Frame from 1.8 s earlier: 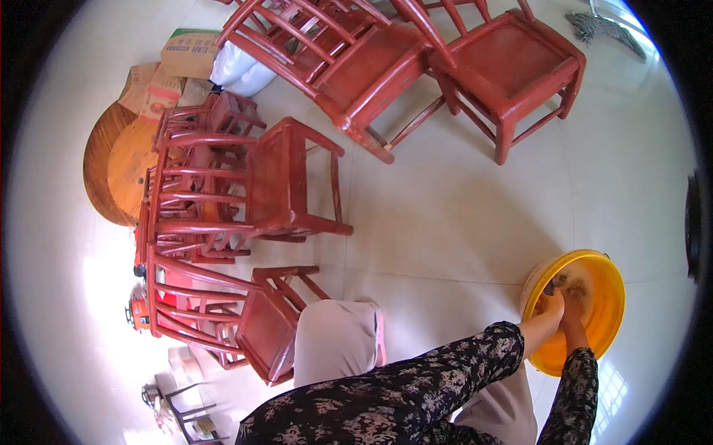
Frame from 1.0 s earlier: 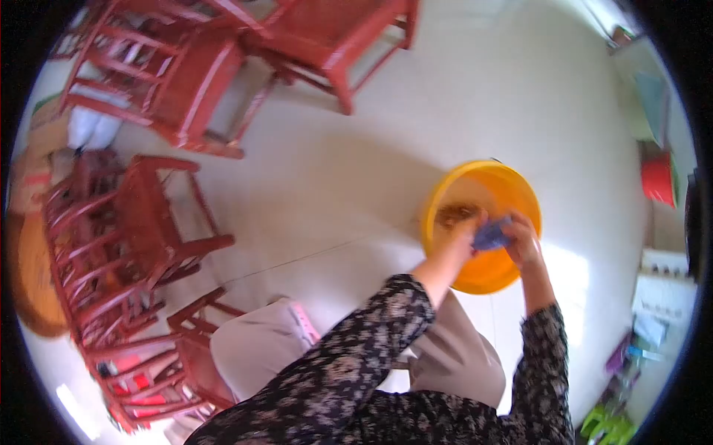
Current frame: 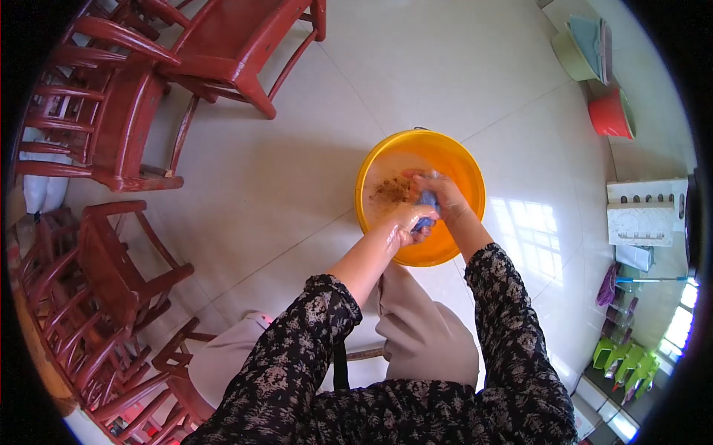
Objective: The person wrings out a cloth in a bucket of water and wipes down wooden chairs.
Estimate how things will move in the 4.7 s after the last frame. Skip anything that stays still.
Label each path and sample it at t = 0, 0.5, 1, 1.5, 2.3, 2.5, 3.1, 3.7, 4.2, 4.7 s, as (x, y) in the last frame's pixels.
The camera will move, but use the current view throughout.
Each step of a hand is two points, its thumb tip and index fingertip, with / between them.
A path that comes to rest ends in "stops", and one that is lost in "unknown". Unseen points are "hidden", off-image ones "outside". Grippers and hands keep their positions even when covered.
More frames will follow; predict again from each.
blue cloth: (427, 208) (419, 205) (432, 205) (429, 204) (431, 198) (431, 197) (424, 240) (341, 310) (244, 356) (222, 366)
left hand: (437, 213)/(434, 213) (427, 213)/(416, 210) (423, 212)/(414, 185) (413, 195)/(419, 195) (421, 200)/(423, 181) (383, 188)/(382, 177) (407, 193)/(420, 199) (275, 299)/(316, 253) (218, 390)/(233, 356) (156, 409)/(147, 390)
right hand: (417, 178)/(407, 173) (409, 178)/(409, 170) (432, 173)/(425, 177) (445, 192)/(436, 185) (458, 178)/(450, 171) (457, 187)/(446, 174) (406, 245)/(390, 221) (283, 297)/(279, 284) (249, 328)/(220, 313) (204, 366)/(189, 348)

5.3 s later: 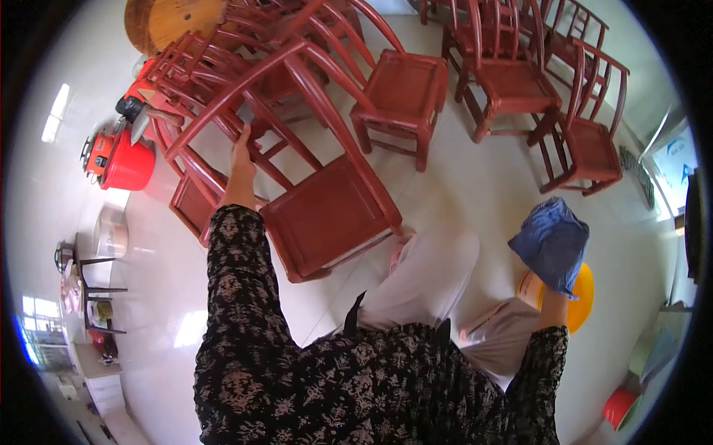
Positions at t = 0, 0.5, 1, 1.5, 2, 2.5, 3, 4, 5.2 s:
blue cloth: (551, 244) (563, 249) (598, 274) (599, 280) (606, 283) (647, 158) (539, 125) (635, 133) (517, 100)
red wooden chair: (303, 189) (348, 181) (435, 166) (507, 169) (528, 169) (534, 181) (543, 185) (522, 178) (533, 180)
left hand: (248, 127)/(250, 131) (327, 89)/(321, 99) (490, 77)/(473, 85) (553, 83)/(539, 91) (559, 124)/(546, 130) (568, 161)/(555, 141) (558, 165)/(558, 151) (504, 170)/(492, 147) (483, 129)/(497, 126)
right hand: (546, 233)/(547, 219) (555, 236)/(562, 228) (597, 256)/(603, 256) (596, 256)/(602, 259) (607, 261)/(611, 268) (653, 142)/(657, 130) (514, 123)/(521, 113) (622, 118)/(622, 108) (502, 118)/(525, 113)

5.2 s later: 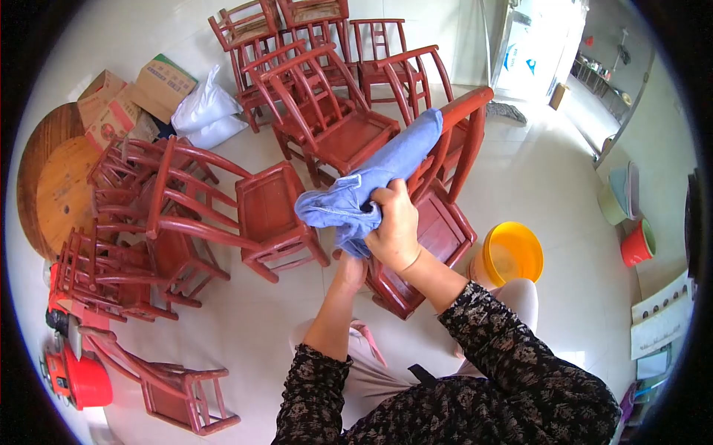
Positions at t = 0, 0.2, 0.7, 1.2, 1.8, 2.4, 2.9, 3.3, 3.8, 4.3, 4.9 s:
blue cloth: (362, 187) (366, 189) (409, 233) (380, 234) (379, 249) (378, 264) (433, 205) (415, 159) (412, 173) (393, 210) (434, 138)
red wooden chair: (421, 217) (424, 216) (415, 204) (411, 213) (401, 225) (404, 199) (402, 212) (405, 211) (403, 218) (396, 212) (382, 213)
left hand: (351, 222)/(362, 207) (352, 228)/(365, 213) (349, 225)/(368, 213) (345, 226)/(357, 210) (367, 220)/(367, 208) (354, 211)/(356, 199) (356, 212)/(358, 202) (366, 205)/(364, 211) (371, 214)/(363, 214) stops
right hand: (359, 211)/(375, 194) (370, 226)/(375, 210) (388, 253)/(382, 238) (352, 238)/(357, 217) (353, 258)/(352, 240) (356, 260)/(359, 259) (408, 207)/(415, 196) (396, 151)/(397, 149) (388, 176)/(395, 168) (371, 205)/(385, 208) (415, 130)/(417, 125)

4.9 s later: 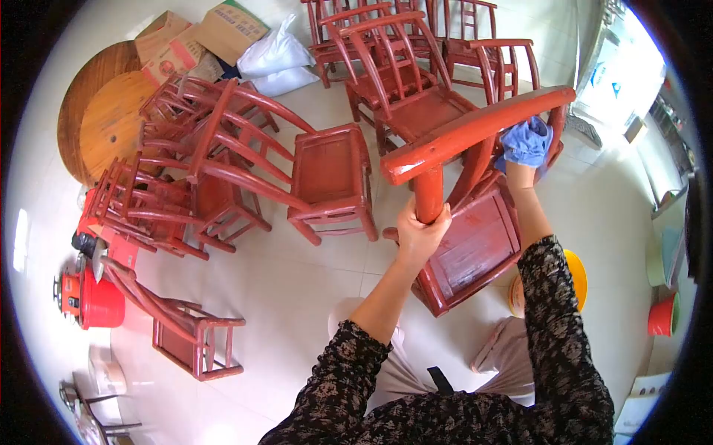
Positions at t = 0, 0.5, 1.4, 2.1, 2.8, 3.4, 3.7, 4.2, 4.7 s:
blue cloth: (526, 142) (492, 193) (470, 223) (470, 228) (445, 240) (446, 236) (480, 244) (496, 208) (500, 223)
red wooden chair: (457, 211) (458, 219) (479, 207) (485, 205) (482, 205) (493, 201) (490, 199) (488, 199) (493, 204)
left hand: (448, 208)/(439, 202) (447, 207)/(439, 200) (440, 200)/(435, 199) (437, 200)/(434, 199) (437, 201)/(433, 203) (435, 201)/(432, 199) (435, 201)/(430, 200) (434, 199)/(432, 200) (431, 207)/(429, 210)
right hand: (508, 127)/(511, 123) (481, 184)/(479, 177) (451, 224)/(451, 226) (448, 232)/(455, 222) (429, 261)/(426, 255) (436, 246)/(430, 239) (463, 247)/(462, 239) (488, 203)/(490, 199) (485, 218)/(489, 209)

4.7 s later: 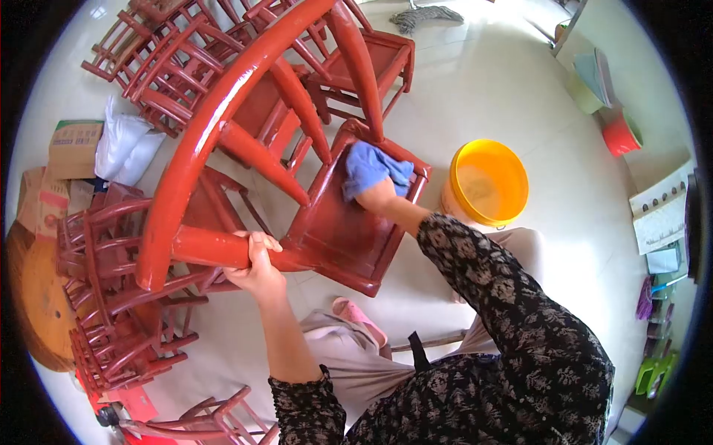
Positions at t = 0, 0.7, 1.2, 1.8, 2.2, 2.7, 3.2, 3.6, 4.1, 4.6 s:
blue cloth: (373, 168) (402, 218) (410, 194) (378, 249) (341, 229) (368, 246) (372, 245) (399, 208) (411, 190) (409, 191)
red wooden chair: (323, 178) (323, 177) (325, 181) (317, 191) (316, 193) (305, 203) (306, 198) (311, 194) (307, 188) (307, 188)
left hand: (255, 234)/(253, 240) (245, 222)/(246, 229) (240, 217)/(241, 223) (240, 216)/(242, 224) (242, 218)/(243, 224) (240, 215)/(240, 218) (244, 214)/(243, 222) (244, 216)/(242, 220) (244, 217)/(242, 221) (250, 225)/(247, 225)
right hand: (352, 174)/(352, 162) (392, 231)/(393, 223) (397, 197)/(401, 191) (371, 269)/(359, 260) (336, 256)/(322, 248) (358, 273)/(348, 264) (360, 247)/(347, 232) (385, 226)/(384, 201) (396, 196)/(403, 192) (387, 201)/(405, 198)

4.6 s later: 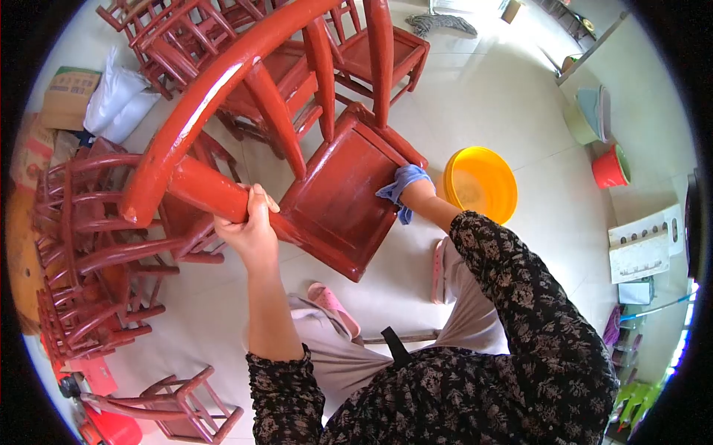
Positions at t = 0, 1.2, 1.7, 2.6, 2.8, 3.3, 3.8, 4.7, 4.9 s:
blue cloth: (404, 186) (402, 175) (377, 135) (406, 150) (428, 160) (379, 231) (385, 208) (355, 241) (330, 231)
red wooden chair: (321, 159) (326, 151) (330, 151) (339, 154) (339, 152) (338, 159) (333, 167) (321, 169) (311, 168)
left hand: (254, 188)/(251, 187) (253, 189)/(249, 190) (258, 200)/(257, 199) (237, 184)/(238, 191) (235, 182)/(234, 190) (237, 176)/(235, 182) (247, 176)/(246, 185) (266, 180)/(267, 193) (256, 178)/(264, 193)
right hand: (382, 192)/(399, 192) (391, 156)/(393, 155) (359, 137)/(365, 139) (400, 148)/(397, 151) (424, 147)/(418, 150) (364, 238)/(363, 234) (380, 216)/(385, 211) (327, 261)/(328, 252) (300, 260)/(301, 249)

